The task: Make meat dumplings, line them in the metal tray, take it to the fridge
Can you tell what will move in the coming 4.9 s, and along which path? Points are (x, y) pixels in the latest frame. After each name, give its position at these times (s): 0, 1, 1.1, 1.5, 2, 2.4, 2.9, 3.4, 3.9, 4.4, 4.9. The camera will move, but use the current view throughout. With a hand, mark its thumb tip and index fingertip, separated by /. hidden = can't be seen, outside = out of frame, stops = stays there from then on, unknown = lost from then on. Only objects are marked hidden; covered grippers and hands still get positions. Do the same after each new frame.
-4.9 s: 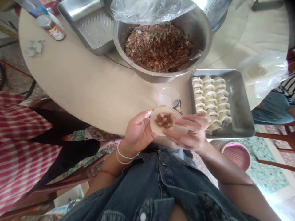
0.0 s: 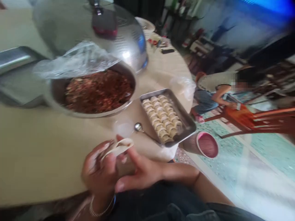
meat dumpling in a round wrapper: hidden (114, 163) (113, 162) (113, 156) (115, 154) (122, 160) (126, 160) (138, 163) (135, 165) (175, 127) (180, 126)

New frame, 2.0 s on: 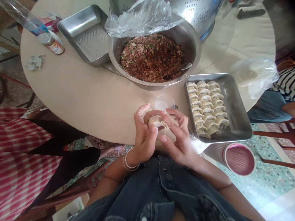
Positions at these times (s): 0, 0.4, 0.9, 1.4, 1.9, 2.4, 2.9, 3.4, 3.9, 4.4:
meat dumpling in a round wrapper: (158, 123) (162, 132) (166, 133) (173, 140) (171, 141) (226, 123) (227, 125) (228, 126) (225, 125) (225, 125)
left hand: (154, 126)/(152, 108) (157, 117)/(169, 115) (166, 122)/(179, 127) (172, 124)/(187, 127) (177, 128)/(183, 131) (152, 119)/(167, 116) (143, 118)/(151, 115) unknown
right hand: (160, 138)/(162, 114) (167, 130)/(164, 121) (165, 145)/(168, 127) (173, 148)/(168, 150) (178, 141)/(174, 136) (230, 127)/(226, 122) (229, 123)/(222, 121) (233, 125)/(226, 122) (164, 130)/(160, 121) (159, 128)/(158, 127)

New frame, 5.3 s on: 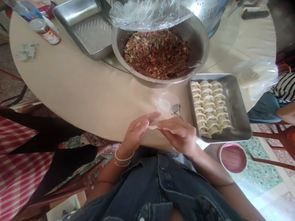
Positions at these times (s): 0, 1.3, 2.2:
meat dumpling in a round wrapper: (154, 126) (142, 114) (142, 114)
long metal filling spoon: (194, 66) (188, 36) (169, 51)
left hand: (151, 120)/(158, 115) (131, 108)/(138, 103) (131, 106)/(139, 101)
right hand: (162, 131)/(156, 129) (189, 22)/(185, 43) (172, 27)/(171, 47)

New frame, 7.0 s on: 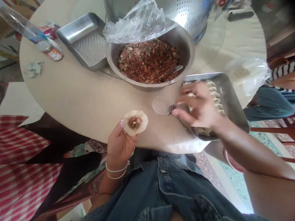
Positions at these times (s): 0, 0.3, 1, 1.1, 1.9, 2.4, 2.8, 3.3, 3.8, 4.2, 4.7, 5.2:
meat dumpling in a round wrapper: (135, 123) (141, 123) (148, 121) (150, 122) (154, 125) (144, 121) (144, 122) (146, 124) (155, 128) stops
left hand: (125, 120)/(131, 108) (131, 120)/(138, 108) (137, 116)/(148, 110) (138, 117)/(149, 113) (141, 116)/(158, 113) (129, 117)/(144, 112) (128, 117)/(147, 111) (129, 117)/(149, 111) (138, 119)/(159, 114) (143, 120)/(161, 112) (145, 120)/(162, 116) (145, 119)/(162, 116)
right hand: (174, 111)/(174, 103) (157, 122)/(162, 109) (160, 144)/(154, 115) (162, 138)/(155, 110) (158, 137)/(147, 119) (158, 111)/(161, 110) (146, 157)/(137, 128) (160, 152)/(151, 133) (165, 140)/(157, 143) (167, 141)/(159, 149) (165, 140)/(162, 149) (170, 140)/(162, 141)

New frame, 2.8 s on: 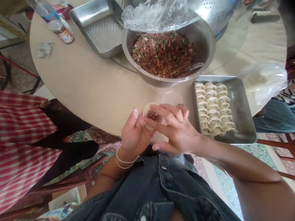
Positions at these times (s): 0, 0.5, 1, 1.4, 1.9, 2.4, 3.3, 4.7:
meat dumpling in a round wrapper: (153, 115) (155, 118) (163, 123) (166, 125) (165, 126) (165, 125) (166, 117) (165, 118)
left hand: (137, 108)/(157, 105) (138, 109)/(160, 105) (147, 111)/(170, 110) (151, 113)/(171, 108) (153, 114)/(172, 112) (155, 113)/(172, 112) (152, 115)/(168, 102) (177, 134)/(166, 103)
right hand: (152, 150)/(145, 121) (166, 148)/(158, 128) (170, 137)/(163, 139) (173, 138)/(165, 145) (171, 136)/(167, 145) (177, 137)/(169, 137) (174, 120)/(174, 116) (170, 121)/(169, 111)

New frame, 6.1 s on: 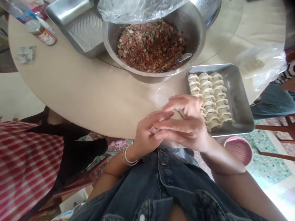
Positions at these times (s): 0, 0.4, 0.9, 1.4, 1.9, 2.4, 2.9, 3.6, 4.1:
meat dumpling in a round wrapper: (154, 130) (163, 118) (160, 121) (160, 116) (161, 116) (161, 116) (163, 120) stops
left hand: (171, 129)/(173, 118) (158, 121)/(161, 114) (159, 119)/(157, 114) (155, 116)/(156, 108) (159, 120)/(161, 113) (158, 119)/(160, 110) (158, 119)/(161, 116) (161, 121)/(163, 118) (161, 121)/(163, 117)
right hand: (158, 137)/(156, 124) (152, 161)/(159, 112) (156, 149)/(163, 110) (169, 131)/(177, 118) (167, 121)/(172, 116) (165, 123)/(168, 120) (163, 126)/(164, 116) (164, 123)/(165, 113) (165, 122)/(164, 118)

